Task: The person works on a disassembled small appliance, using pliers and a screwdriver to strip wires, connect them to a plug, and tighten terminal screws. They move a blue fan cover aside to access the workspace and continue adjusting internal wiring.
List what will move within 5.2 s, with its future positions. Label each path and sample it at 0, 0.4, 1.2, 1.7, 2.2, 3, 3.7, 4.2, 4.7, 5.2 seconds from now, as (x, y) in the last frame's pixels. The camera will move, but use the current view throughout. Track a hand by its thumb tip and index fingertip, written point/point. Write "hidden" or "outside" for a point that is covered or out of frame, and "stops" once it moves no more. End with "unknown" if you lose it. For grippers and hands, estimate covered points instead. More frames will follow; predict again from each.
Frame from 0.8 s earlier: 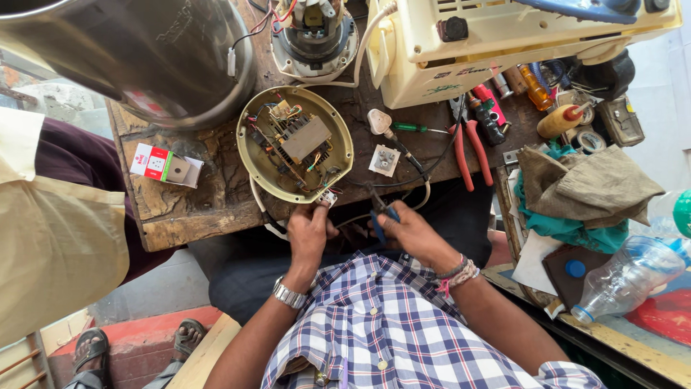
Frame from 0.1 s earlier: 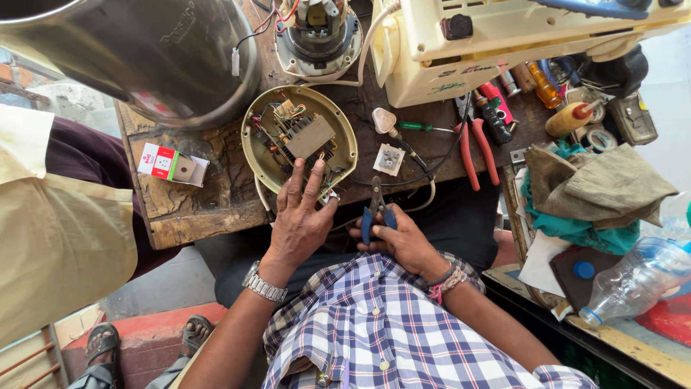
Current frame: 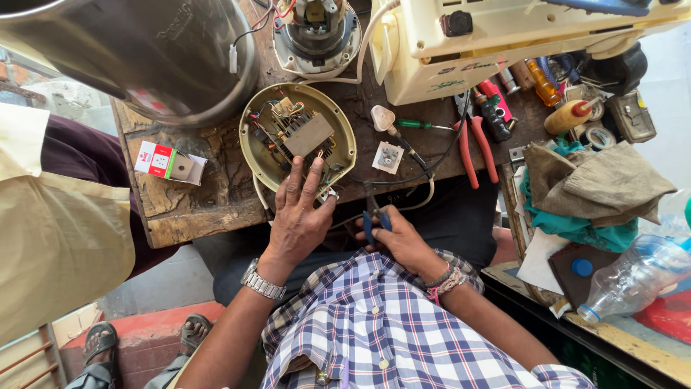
blue-handled wire cutter pliers: (374, 212) (362, 215) (376, 205) (451, 143) (457, 137) stops
left hand: (329, 205)/(330, 200) (328, 203)/(314, 211) (326, 193)/(322, 185) (322, 194)/(324, 183) (318, 196)/(316, 189) (322, 197)/(317, 187) (322, 191)/(324, 178) (335, 193)/(323, 186) (323, 196)/(322, 187) (331, 192)/(323, 184)
right hand: (374, 231)/(370, 220) (371, 234)/(370, 221) (381, 221)/(384, 210) (459, 166)/(466, 146) (338, 190)/(343, 183) (339, 182)/(338, 184) stops

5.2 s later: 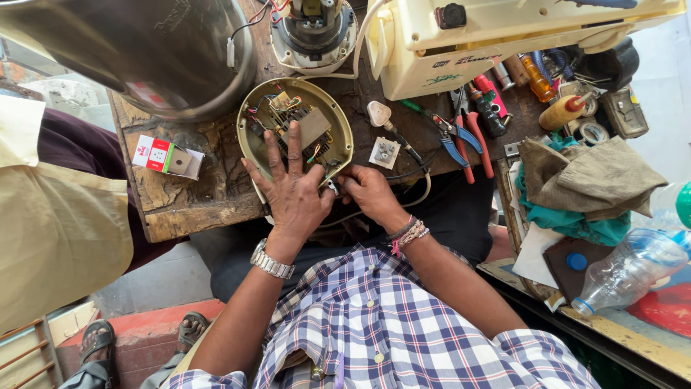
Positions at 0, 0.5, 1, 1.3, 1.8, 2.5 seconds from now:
blue-handled wire cutter pliers: (451, 133) (451, 133) (451, 133) (451, 133) (450, 133) (365, 206)
right hand: (340, 179)/(334, 178) (342, 188)/(341, 185) (378, 186)/(379, 183) (470, 147)/(493, 116) (452, 155)/(464, 117) (371, 224)/(369, 192)

